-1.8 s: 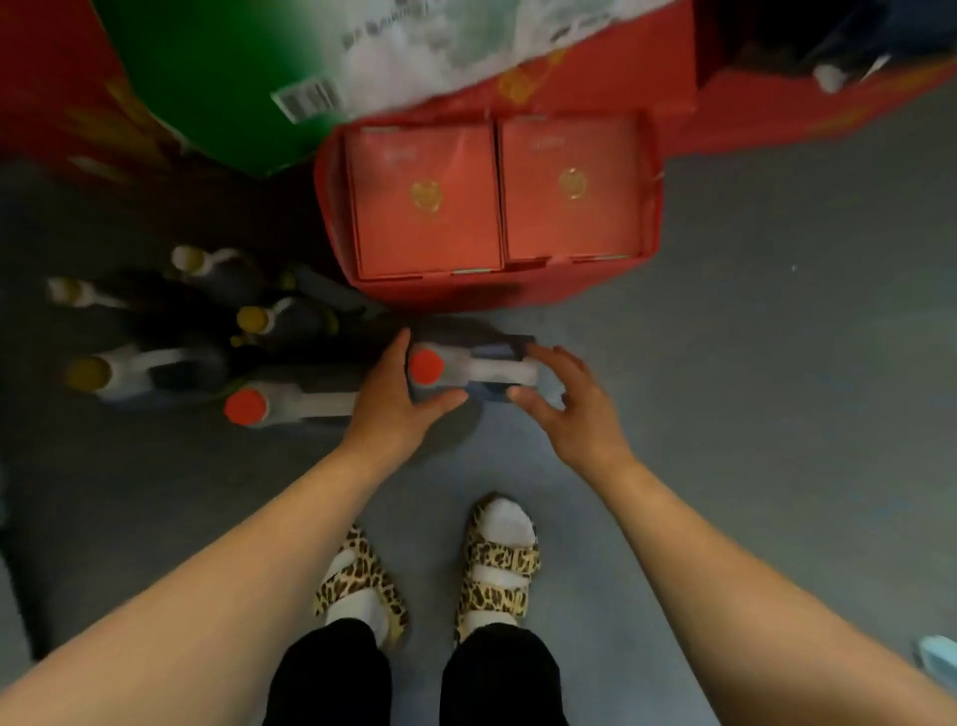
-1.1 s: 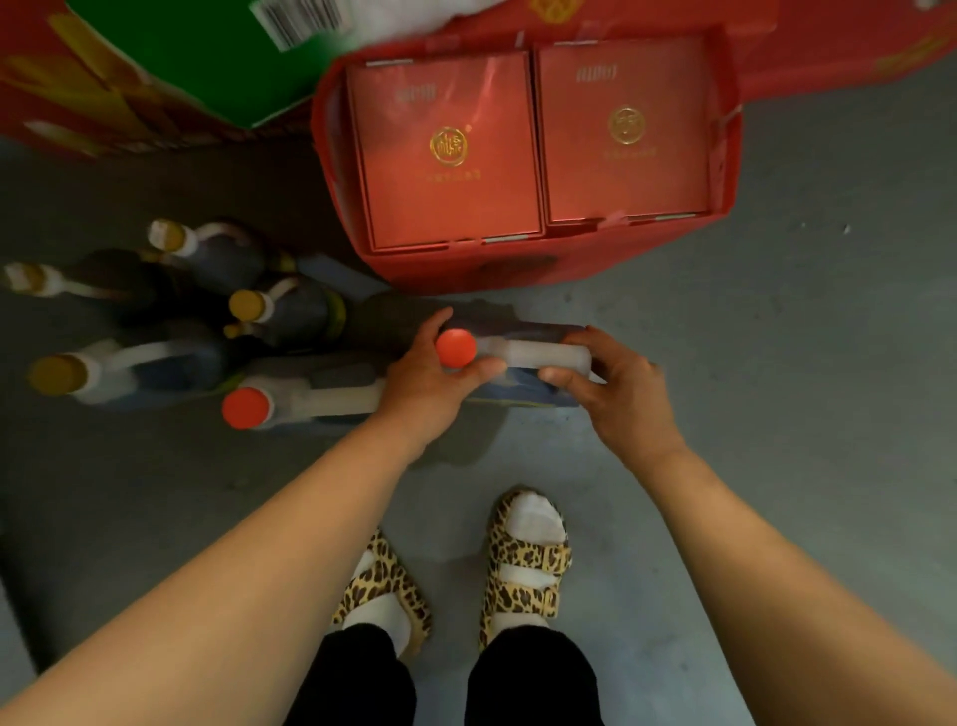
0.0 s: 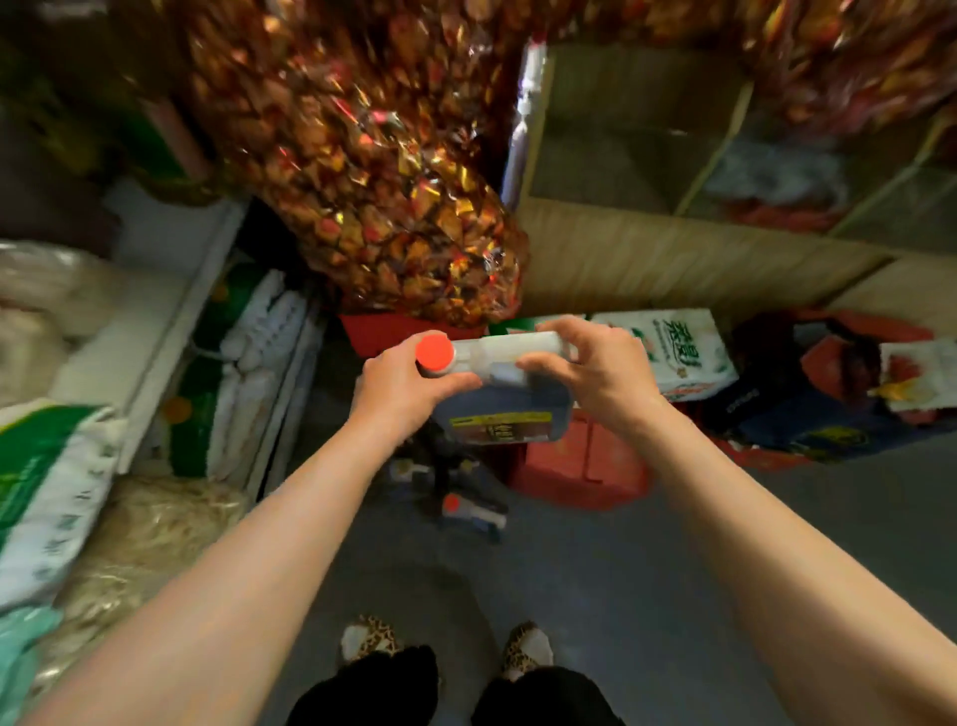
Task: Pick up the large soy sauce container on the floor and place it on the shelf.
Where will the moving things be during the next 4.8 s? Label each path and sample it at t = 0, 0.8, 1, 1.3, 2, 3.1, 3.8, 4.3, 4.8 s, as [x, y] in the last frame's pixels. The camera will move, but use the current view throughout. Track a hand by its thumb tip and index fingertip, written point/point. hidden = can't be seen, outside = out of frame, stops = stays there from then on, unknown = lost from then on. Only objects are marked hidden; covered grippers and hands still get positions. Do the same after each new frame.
large dark jug with red cap and red-yellow label: [504, 392] outside outside outside outside outside stops
left hand: [482, 374]/[449, 337] outside outside outside outside outside [394, 353]/[366, 322] [459, 507]/[443, 486] [461, 522]/[451, 481]
right hand: [516, 355]/[534, 329] outside unknown

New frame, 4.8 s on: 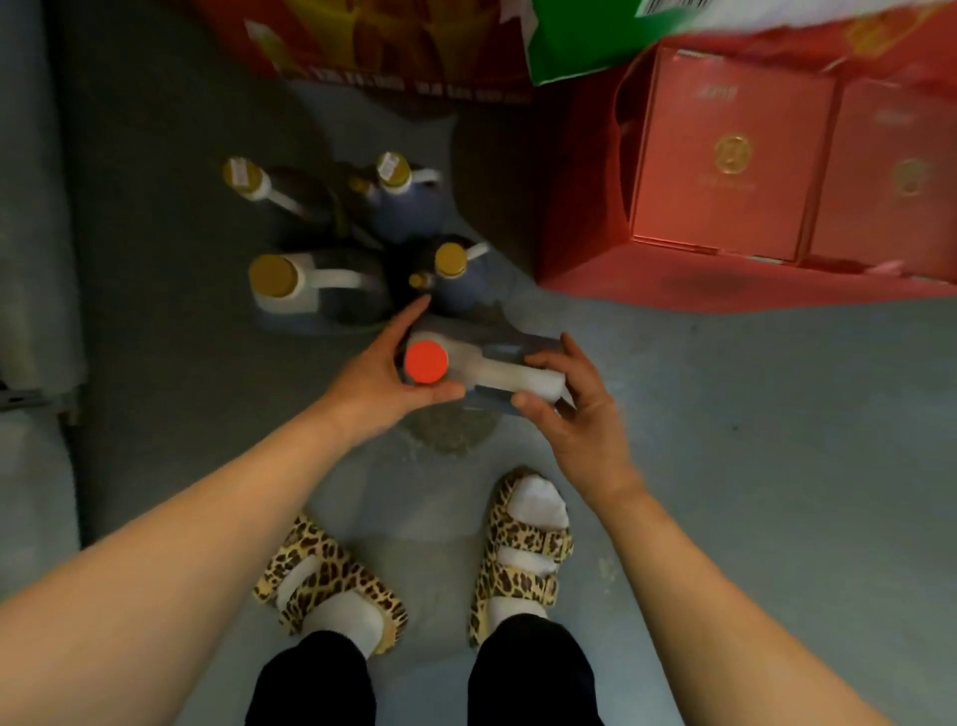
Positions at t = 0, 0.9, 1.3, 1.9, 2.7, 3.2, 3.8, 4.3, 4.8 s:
large dark jug with red cap and red-yellow label: [486, 371] [469, 483] hidden hidden hidden hidden hidden hidden hidden
left hand: [458, 394]/[425, 299] [449, 488]/[401, 409] unknown
right hand: [516, 399]/[530, 366] [512, 450]/[525, 409] unknown

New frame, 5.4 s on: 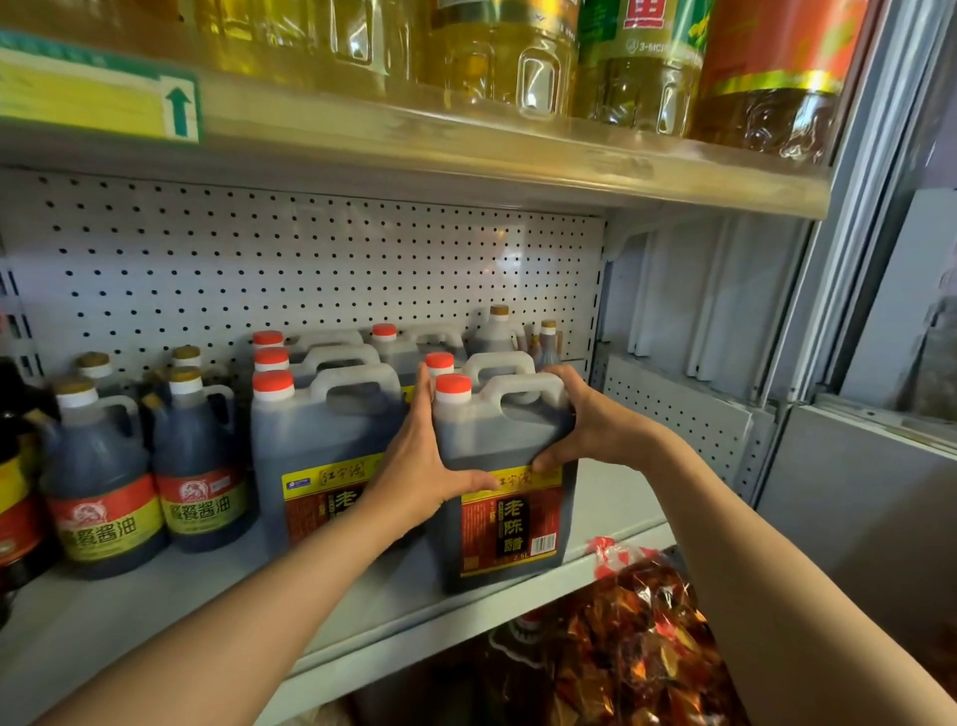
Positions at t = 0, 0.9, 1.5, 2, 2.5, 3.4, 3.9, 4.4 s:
large dark jug with red cap and red-yellow label: [477, 377] [484, 379] [481, 370] [457, 349] [435, 350] stops
large dark jug with red cap and red-yellow label: [504, 484] [505, 487] [496, 471] [477, 448] stops
left hand: [501, 483]/[424, 361] [484, 490]/[476, 342] [485, 470]/[465, 335] [463, 444]/[446, 347] [458, 368]/[444, 358] [429, 287]/[432, 312] [482, 359]/[447, 337] [469, 312]/[445, 335]
right hand: [536, 471]/[534, 383] [534, 481]/[539, 374] [524, 465]/[529, 367] [504, 434]/[502, 349] [483, 412]/[493, 350] [493, 338]/[485, 382] [478, 406]/[498, 331] [492, 359]/[489, 336]

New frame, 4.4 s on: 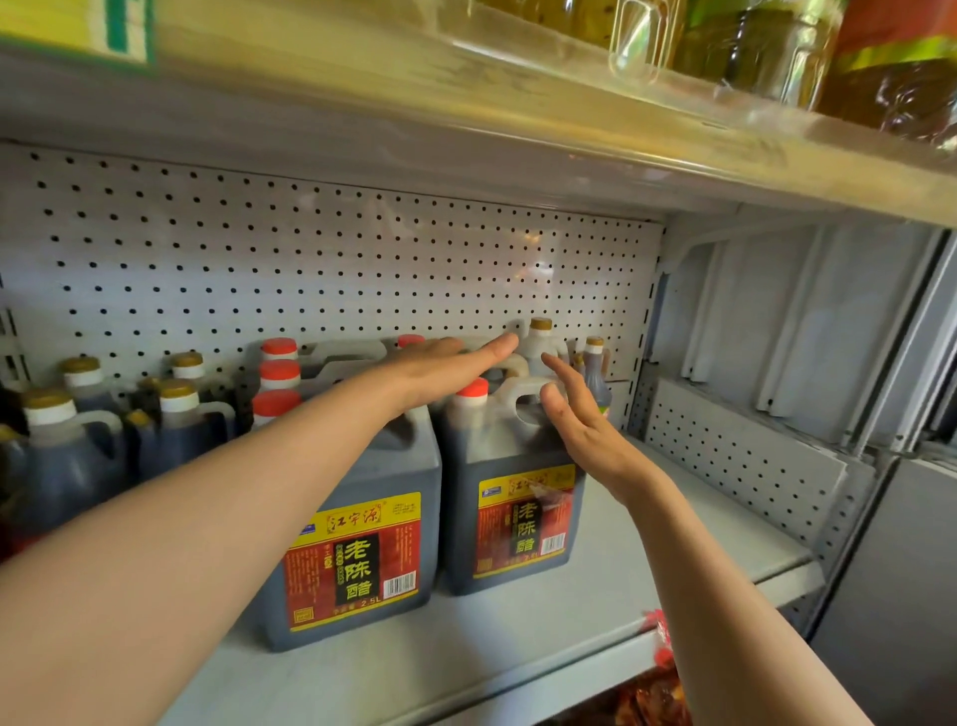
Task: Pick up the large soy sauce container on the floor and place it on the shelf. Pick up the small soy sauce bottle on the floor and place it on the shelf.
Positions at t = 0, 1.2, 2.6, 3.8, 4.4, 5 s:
left hand: [520, 331]/[483, 352] [560, 514]/[521, 385] outside outside outside unknown
right hand: [541, 388]/[535, 357] [651, 579]/[705, 478] unknown

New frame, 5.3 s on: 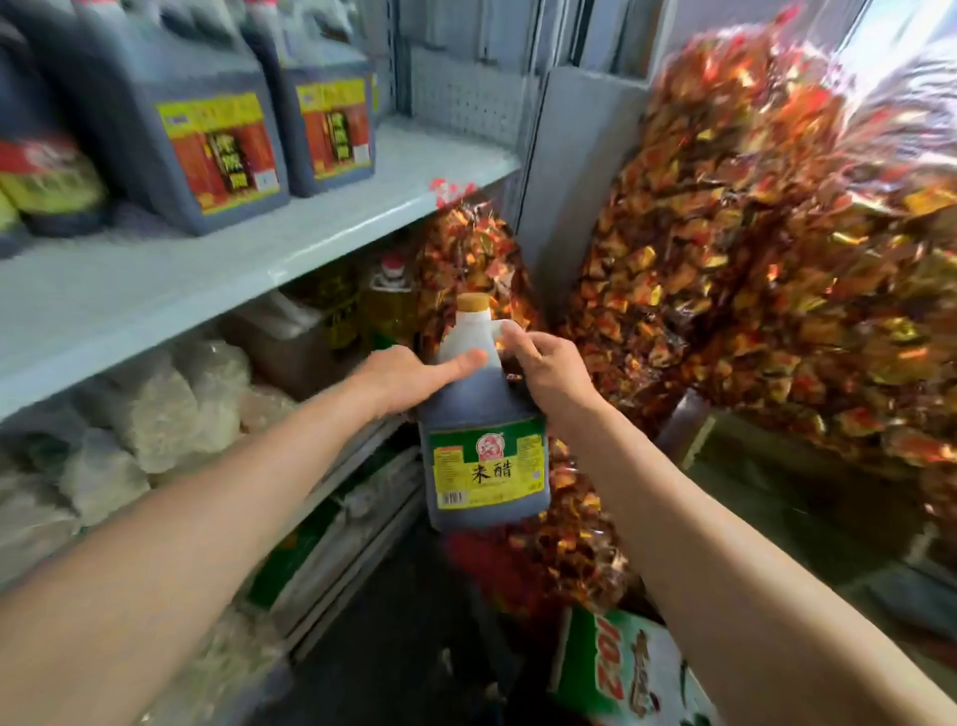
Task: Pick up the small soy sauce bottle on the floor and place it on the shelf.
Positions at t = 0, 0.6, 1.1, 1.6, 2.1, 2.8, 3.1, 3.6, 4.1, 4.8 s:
round jug with gold cap and green-yellow label: [483, 424] [503, 198] [435, 62] [415, 72] [418, 79] [375, 77] [355, 64] [360, 52] stops
left hand: [487, 350]/[424, 391] [511, 161]/[455, 151] [445, 23]/outside [422, 31]/outside [425, 45]/outside [370, 35]/outside [341, 30]/outside [375, 4]/outside [459, 141]/[437, 87] [442, 367]/[440, 314]
right hand: [501, 324]/[490, 355] [515, 103]/[506, 144] outside/[438, 29] [431, 19]/[418, 44] [432, 109]/[436, 81] [386, 107]/[387, 80] [358, 108]/[363, 79] [403, 87]/[422, 70] [505, 158]/[516, 103] [527, 369]/[541, 314]

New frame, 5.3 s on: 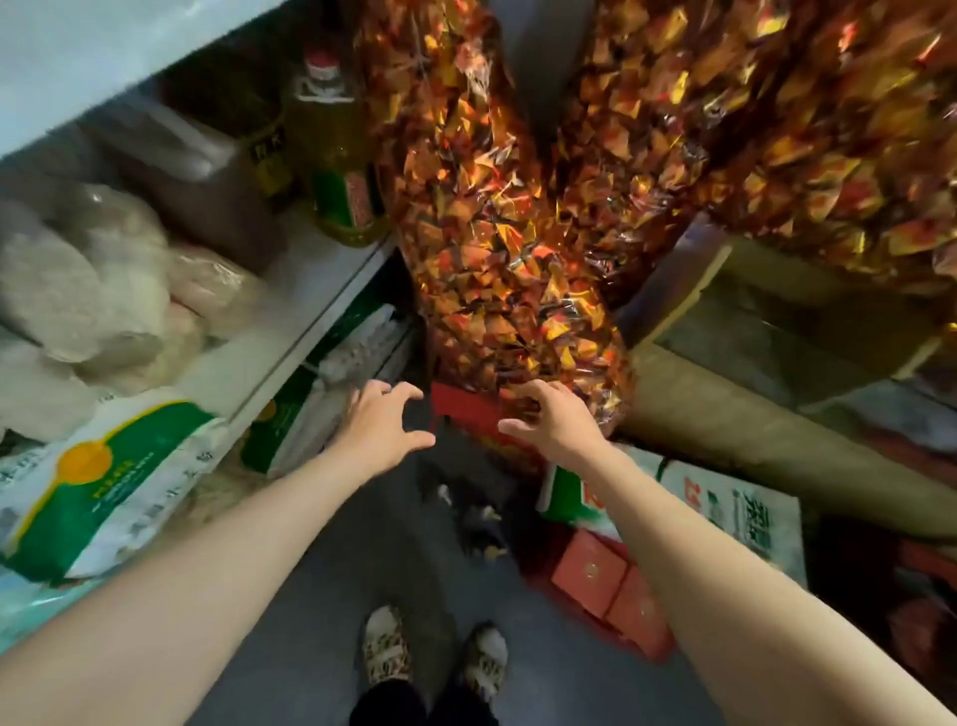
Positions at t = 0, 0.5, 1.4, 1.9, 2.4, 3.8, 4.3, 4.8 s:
small bottle with gold cap and green-yellow label: [487, 546] [487, 546] [483, 554] [456, 556] [405, 353] outside outside outside
left hand: [435, 438]/[418, 398] [468, 541]/[457, 527] [478, 553]/[479, 543] [448, 516]/[438, 545] [389, 274]/[369, 331] outside outside outside
right hand: [498, 423]/[517, 395] [504, 541]/[512, 537] [492, 545]/[491, 549] [455, 519]/[465, 527] [418, 367]/[416, 288] outside outside outside

